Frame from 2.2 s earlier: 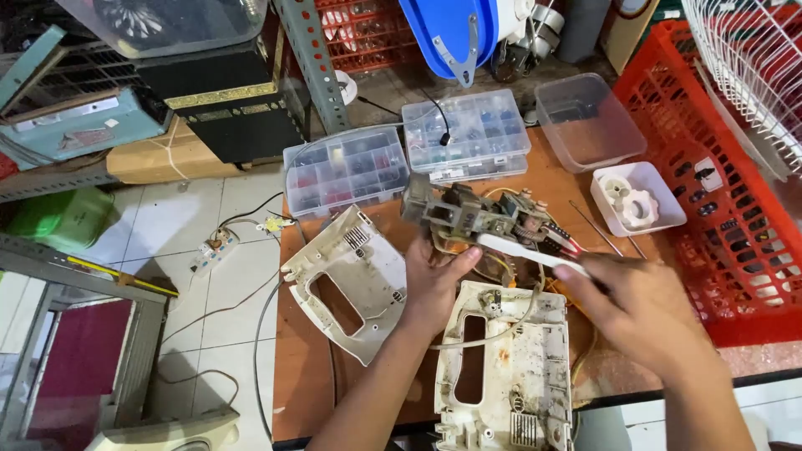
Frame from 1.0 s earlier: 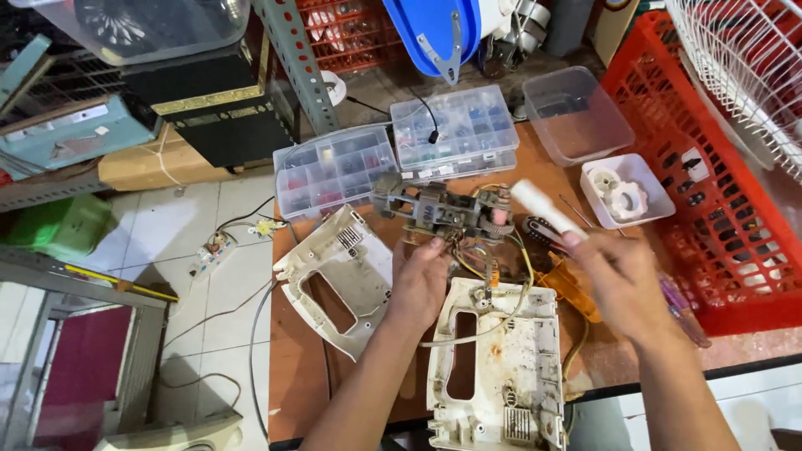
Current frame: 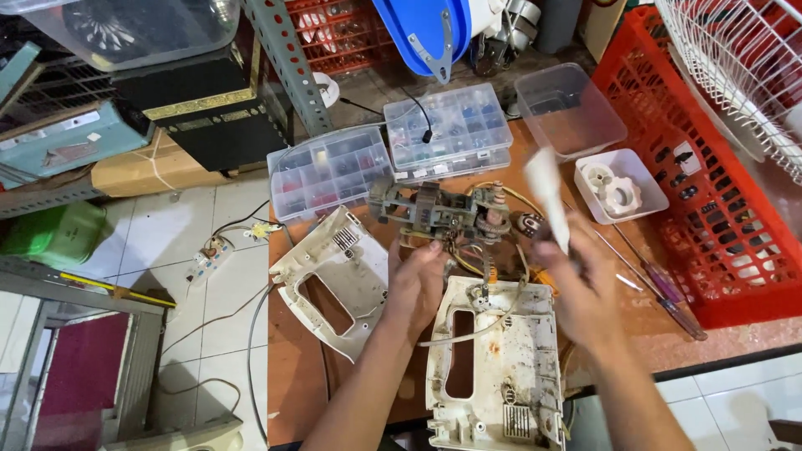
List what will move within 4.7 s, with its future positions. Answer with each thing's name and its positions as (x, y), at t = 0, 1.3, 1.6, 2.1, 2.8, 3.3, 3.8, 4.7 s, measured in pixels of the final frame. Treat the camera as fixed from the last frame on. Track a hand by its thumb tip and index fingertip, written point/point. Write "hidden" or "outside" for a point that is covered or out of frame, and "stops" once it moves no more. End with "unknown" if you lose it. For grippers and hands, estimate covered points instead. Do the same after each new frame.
white toothbrush: (561, 231) (530, 212) (530, 204) (531, 305) (582, 224) (536, 192) (541, 203) (553, 212)
mixer motor assembly with wires and orange switch: (437, 212) (446, 218) (441, 216) (442, 211) (422, 200) (428, 206) stops
stained white mixer casing half with cord: (496, 363) (496, 363) (496, 363) (489, 377) (478, 311) stops
left hand: (437, 250)/(424, 229) (415, 228)/(444, 222) (411, 227)/(438, 226) (411, 230)/(441, 225) (394, 230)/(394, 250) (401, 226)/(430, 203) (409, 232)/(428, 242) (395, 238)/(436, 222)
right hand: (534, 246)/(527, 262) (523, 219)/(557, 240) (530, 211)/(552, 232) (532, 325)/(543, 305) (572, 246)/(575, 226) (537, 205)/(575, 220) (538, 211)/(575, 222) (546, 225)/(572, 238)

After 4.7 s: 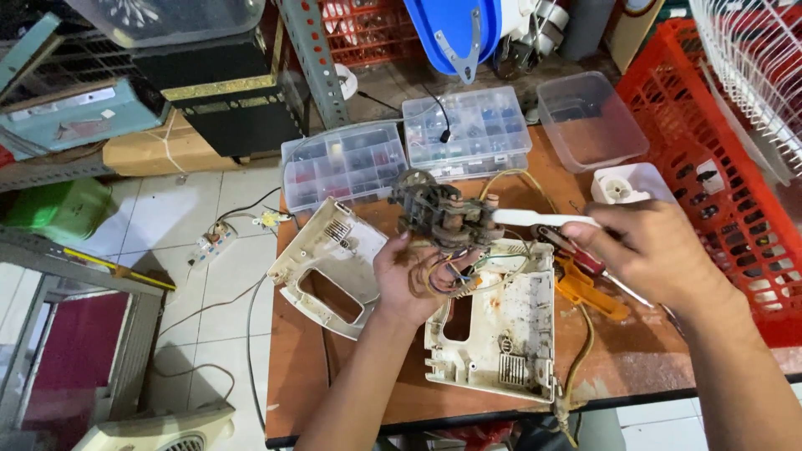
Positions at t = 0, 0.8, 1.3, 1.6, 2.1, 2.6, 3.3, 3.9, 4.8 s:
white toothbrush: (574, 222) (571, 254) (560, 252) (590, 223) (573, 225) (542, 246) (559, 234) (565, 239) (597, 157)
mixer motor assembly with wires and orange switch: (444, 213) (444, 209) (448, 198) (446, 197) (447, 197) (448, 196) (435, 197) (442, 197) (471, 199)
left hand: (409, 238)/(451, 224) (418, 231)/(415, 266) (428, 221)/(454, 216) (425, 213)/(458, 207) (426, 217)/(458, 211) (432, 217)/(447, 224) (435, 223)/(454, 213) (450, 230)/(423, 197) (436, 224)/(444, 195)
right hand: (567, 235)/(591, 249) (569, 265)/(596, 275) (559, 260)/(594, 262) (605, 230)/(629, 248) (573, 231)/(597, 238) (536, 254)/(570, 258) (553, 241)/(580, 266) (565, 247)/(587, 268) (516, 220)/(554, 193)

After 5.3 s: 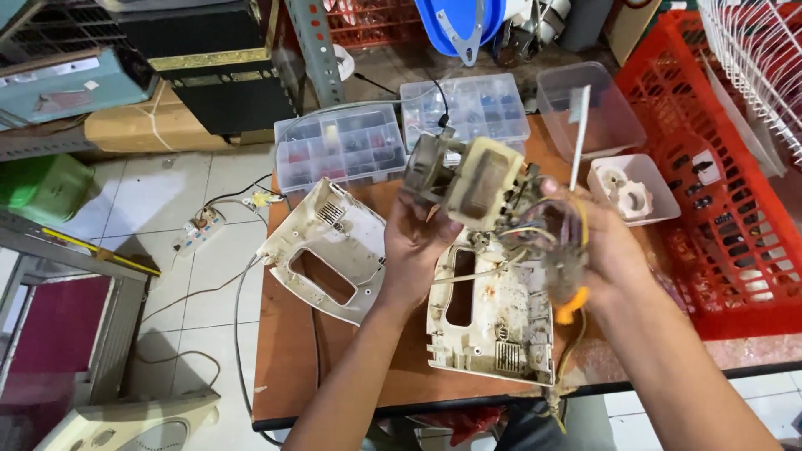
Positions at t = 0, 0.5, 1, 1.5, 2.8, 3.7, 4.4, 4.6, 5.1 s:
white toothbrush: (578, 157) (518, 195) (608, 181) (499, 267) (477, 248) (589, 313) (556, 231) (564, 237) (567, 241)
mixer motor assembly with wires and orange switch: (480, 184) (453, 215) (440, 204) (444, 209) (453, 217) (423, 220) (425, 233) (425, 236) (414, 231)
left hand: (466, 219)/(437, 203) (481, 268)/(464, 209) (449, 234)/(445, 196) (459, 246)/(460, 211) (438, 239)/(446, 209) (407, 259)/(410, 196) (412, 272)/(416, 212) (408, 279)/(428, 218) (392, 269)/(395, 203)
right hand: (543, 185)/(547, 200) (524, 208)/(509, 214) (607, 197)/(582, 205) (492, 281)/(509, 324) (461, 257)/(521, 286) (593, 335)/(581, 344) (555, 242)/(609, 277) (565, 256)/(572, 283) (565, 252)/(601, 293)

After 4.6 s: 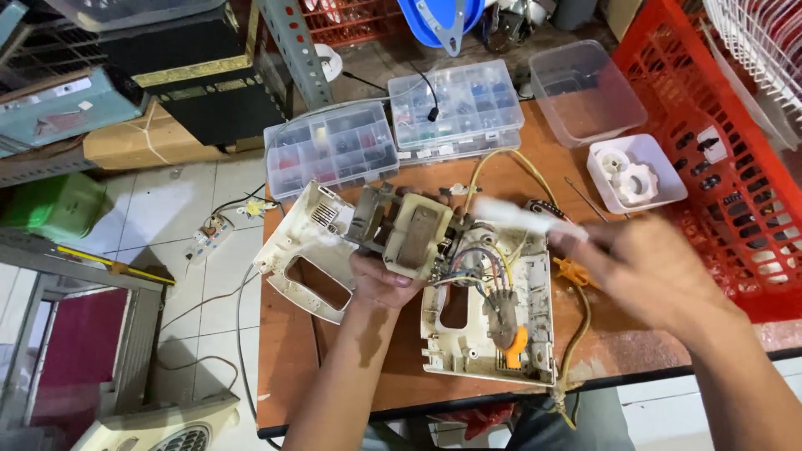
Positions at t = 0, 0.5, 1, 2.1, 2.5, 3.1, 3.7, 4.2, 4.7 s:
white toothbrush: (560, 228) (565, 231) (552, 241) (531, 283) (520, 291) (534, 286) (543, 282) (518, 286) (526, 291)
mixer motor assembly with wires and orange switch: (416, 236) (404, 232) (394, 216) (405, 204) (409, 205) (407, 209) (406, 204) (409, 205) (401, 204)
left hand: (401, 280)/(418, 217) (384, 272)/(382, 205) (374, 256)/(392, 200) (405, 237)/(399, 192) (410, 246)/(429, 225) (414, 237)/(405, 191) (410, 233)/(400, 192) (408, 235)/(406, 195) (395, 242)/(382, 212)
right hand: (562, 248)/(572, 275) (563, 243)/(603, 284) (556, 257)/(551, 279) (534, 303)/(576, 336) (521, 313)/(557, 344) (540, 305)/(585, 346) (547, 297)/(591, 345) (516, 298)/(562, 340) (531, 308)/(567, 346)

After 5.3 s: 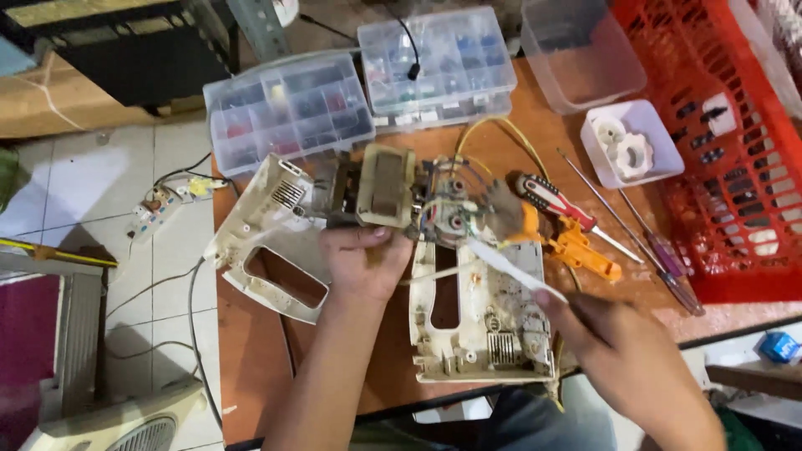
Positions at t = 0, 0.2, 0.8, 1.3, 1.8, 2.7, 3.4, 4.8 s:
white toothbrush: (536, 286) (521, 276) (568, 225) (674, 205) (584, 172) (432, 164) (468, 249) (470, 255)
left hand: (380, 234)/(372, 178) (376, 239)/(374, 179) (386, 242)/(380, 178) (398, 236)/(394, 192) (389, 228)/(388, 174) (381, 195)/(397, 173) (388, 201)/(405, 189) (383, 189)/(406, 174)
right hand: (544, 299)/(566, 334) (531, 292)/(559, 331) (572, 238)/(613, 276) (683, 221)/(688, 285) (488, 212)/(527, 203) (413, 210)/(449, 198) (482, 272)/(509, 308) (481, 276)/(498, 330)

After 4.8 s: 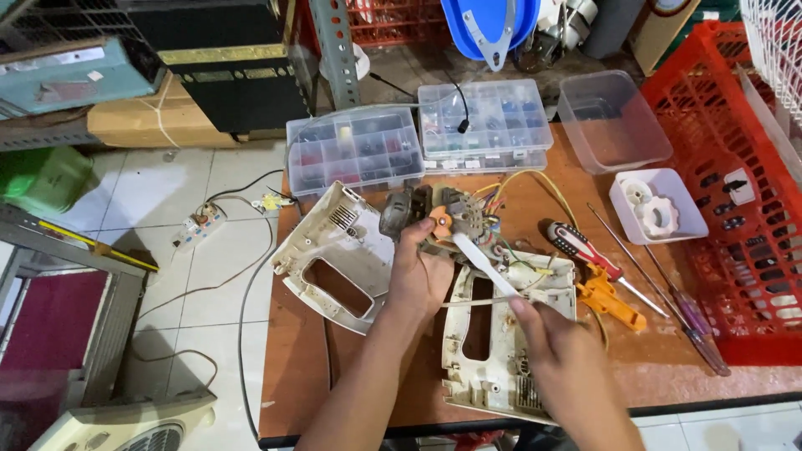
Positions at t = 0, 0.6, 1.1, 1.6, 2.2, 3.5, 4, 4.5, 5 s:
white toothbrush: (504, 287) (494, 277) (503, 262) (502, 230) (529, 132) (633, 272) (630, 271) (625, 273) (619, 274)
mixer motor assembly with wires and orange switch: (439, 217) (439, 216) (439, 216) (448, 220) (449, 223) (429, 162) (516, 302) (527, 339) (525, 331)
left hand: (431, 221)/(451, 210) (435, 217)/(450, 210) (429, 218)/(441, 216) (440, 222)/(457, 211) (447, 225)/(456, 213) (457, 158)/(409, 123) (540, 337)/(575, 306) (563, 366)/(572, 369) (566, 353)/(557, 358)
right hand: (513, 307)/(526, 360) (504, 296)/(519, 343) (515, 282)/(512, 283) (510, 239)/(564, 294) (528, 130)/(538, 149) (639, 286)/(641, 306) (637, 284)/(639, 306) (631, 285)/(637, 312) (622, 286)/(633, 313)

